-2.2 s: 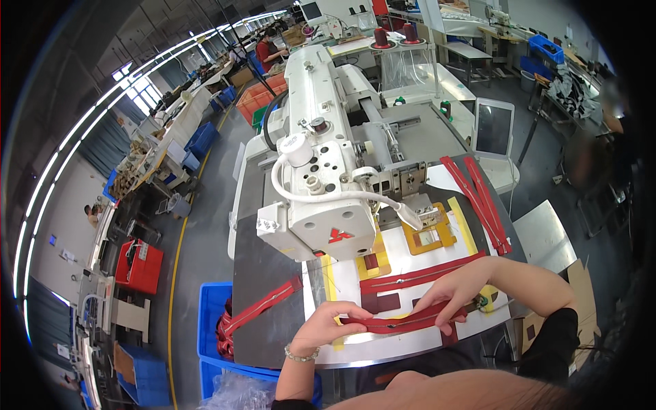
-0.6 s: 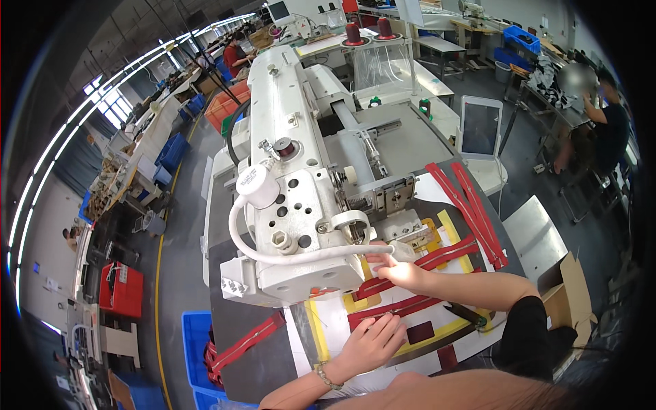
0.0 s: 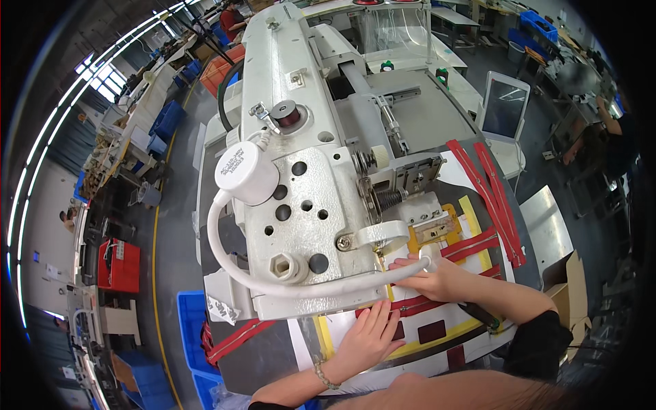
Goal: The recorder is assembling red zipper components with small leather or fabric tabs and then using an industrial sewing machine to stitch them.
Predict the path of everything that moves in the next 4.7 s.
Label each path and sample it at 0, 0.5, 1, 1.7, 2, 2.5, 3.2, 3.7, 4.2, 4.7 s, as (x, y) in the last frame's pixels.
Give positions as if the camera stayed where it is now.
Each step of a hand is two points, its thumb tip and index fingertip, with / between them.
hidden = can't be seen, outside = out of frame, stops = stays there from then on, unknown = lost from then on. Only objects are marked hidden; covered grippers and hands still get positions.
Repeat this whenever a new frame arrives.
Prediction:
red zipper: (443, 256) (450, 259) (453, 257) (457, 254) (460, 253) (460, 253) (459, 254) (460, 251) (463, 249) (479, 243)
left hand: (401, 343)/(395, 313) (400, 347)/(396, 316) (399, 345)/(394, 317) (401, 344)/(399, 314) (398, 347)/(395, 316) (398, 347)/(395, 315) (398, 349)/(394, 318) (396, 350)/(394, 318) (406, 342)/(399, 312) (403, 354)/(398, 327)
right hand: (416, 285)/(397, 279) (402, 302)/(391, 292) (397, 308)/(380, 297) (415, 292)/(396, 283) (415, 292)/(396, 281) (413, 296)/(395, 279) (415, 292)/(395, 282) (416, 292)/(397, 282) (419, 293)/(399, 281) (421, 295)/(406, 287)

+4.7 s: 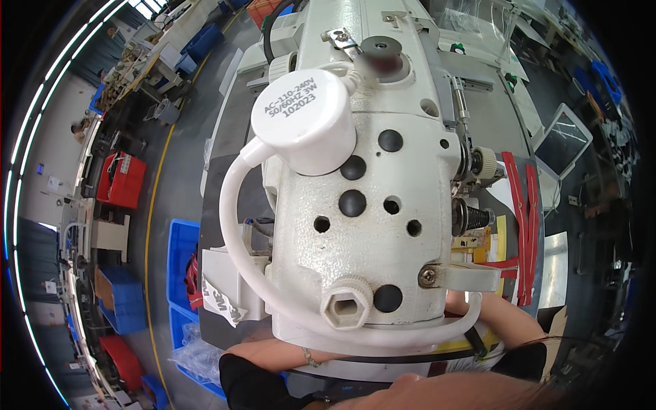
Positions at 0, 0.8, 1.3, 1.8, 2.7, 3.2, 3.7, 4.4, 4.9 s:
red zipper: (498, 269) (476, 272) (469, 270) (479, 269) (483, 269) (467, 269) (466, 270) (463, 269) (445, 271)
left hand: (387, 349)/(391, 321) (379, 324)/(392, 302) (368, 322)/(379, 303) (365, 320)/(369, 302) (358, 295)/(365, 274) (364, 297)/(373, 273) (359, 292)/(364, 268) (361, 293)/(368, 272) (370, 296)/(382, 275)
right hand: (425, 297)/(413, 284) (415, 299)/(397, 290) (411, 300)/(394, 290) (414, 296)/(397, 288) (418, 292)/(402, 286) (403, 293)/(392, 276) (399, 297)/(393, 280) (396, 298)/(393, 277) (396, 294)/(392, 275)

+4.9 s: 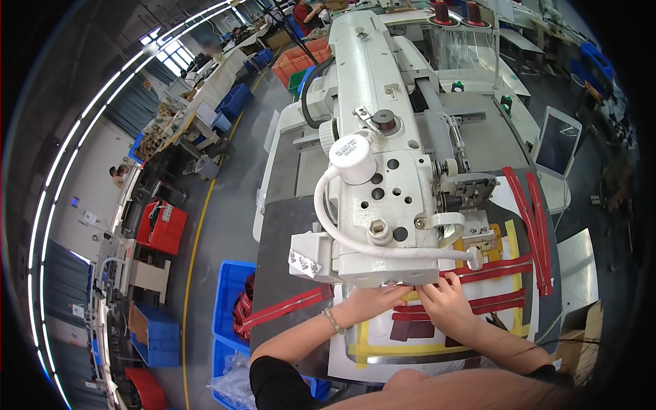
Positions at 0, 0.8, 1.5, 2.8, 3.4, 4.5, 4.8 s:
left hand: (406, 305)/(415, 285) (391, 303)/(399, 281) (399, 299)/(397, 286) (414, 307)/(409, 282) (396, 310)/(389, 285) (407, 309)/(408, 285) (403, 305)/(408, 282)

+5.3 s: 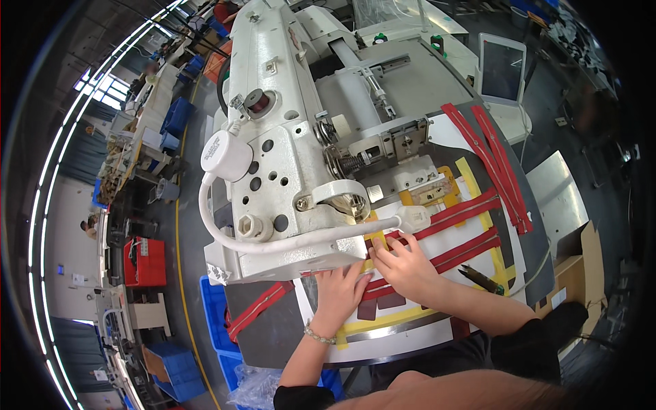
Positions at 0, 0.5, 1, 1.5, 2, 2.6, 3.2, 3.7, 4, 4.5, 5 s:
red zipper: (425, 230) (425, 228) (421, 229) (434, 216) (429, 219) (417, 230) (409, 237) (446, 219) (447, 215) (479, 226) (434, 305)
dark red leather tab: hidden hidden hidden hidden (364, 244) (367, 251) (372, 254) (372, 254) (371, 255) (377, 274) (385, 298)
right hand: (386, 267)/(377, 252) (387, 268)/(376, 252) (390, 268)/(387, 260) (391, 263)/(384, 254) (390, 264)/(385, 255) (391, 264)/(390, 259) (382, 215)/(380, 186) (387, 251)/(389, 238) (376, 252)/(383, 246) (412, 259)/(422, 256) (388, 298)/(382, 307)

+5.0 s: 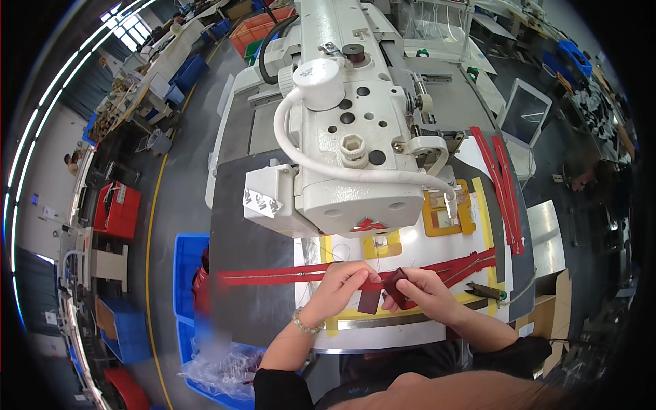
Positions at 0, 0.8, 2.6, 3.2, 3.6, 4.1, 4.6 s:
red zipper: (441, 295) (411, 301) (407, 305) (406, 305) (406, 307) (408, 310) (412, 317)
dark red leather tab: (396, 282) (392, 284) (388, 281) (387, 279) (385, 278) (382, 279) (383, 284)
left hand: (369, 272)/(374, 277) (383, 294)/(378, 288) (377, 282)/(375, 289) (375, 279)/(372, 288) (374, 278)/(374, 290) (373, 277)/(378, 291) (377, 279)/(383, 293)
right hand: (398, 282)/(388, 292) (397, 287)/(384, 292) (402, 282)/(383, 293) (401, 283)/(384, 296) (400, 280)/(384, 295) (394, 281)/(383, 295) (390, 288)/(376, 302)

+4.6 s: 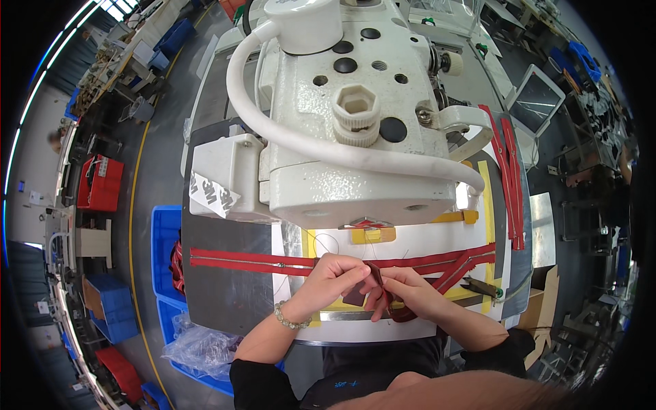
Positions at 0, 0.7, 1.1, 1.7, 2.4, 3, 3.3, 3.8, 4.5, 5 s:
red zipper: (404, 314) (405, 313) (400, 311) (398, 313) (397, 313) (399, 313) (400, 312) (401, 312) (454, 281) (453, 282)
dark red leather tab: (374, 274) (377, 270) (377, 271) (378, 274) (379, 275) (380, 274) (382, 272) (382, 271) (377, 281) (375, 287)
left hand: (367, 268)/(373, 285) (368, 272)/(373, 284) (369, 279)/(356, 283) (364, 271)/(359, 284) (361, 266)/(361, 282) (352, 258)/(361, 257) (360, 270)/(369, 260) (369, 279)/(353, 279) (363, 285)/(354, 284) (361, 285)/(355, 281)
right hand: (381, 278)/(365, 292) (382, 276)/(375, 287) (387, 277)/(389, 290) (387, 282)/(388, 295) (388, 281)/(389, 296) (389, 281)/(390, 296) (391, 279)/(393, 294) (392, 276)/(391, 293) (392, 294)/(394, 288) (394, 298)/(392, 299)

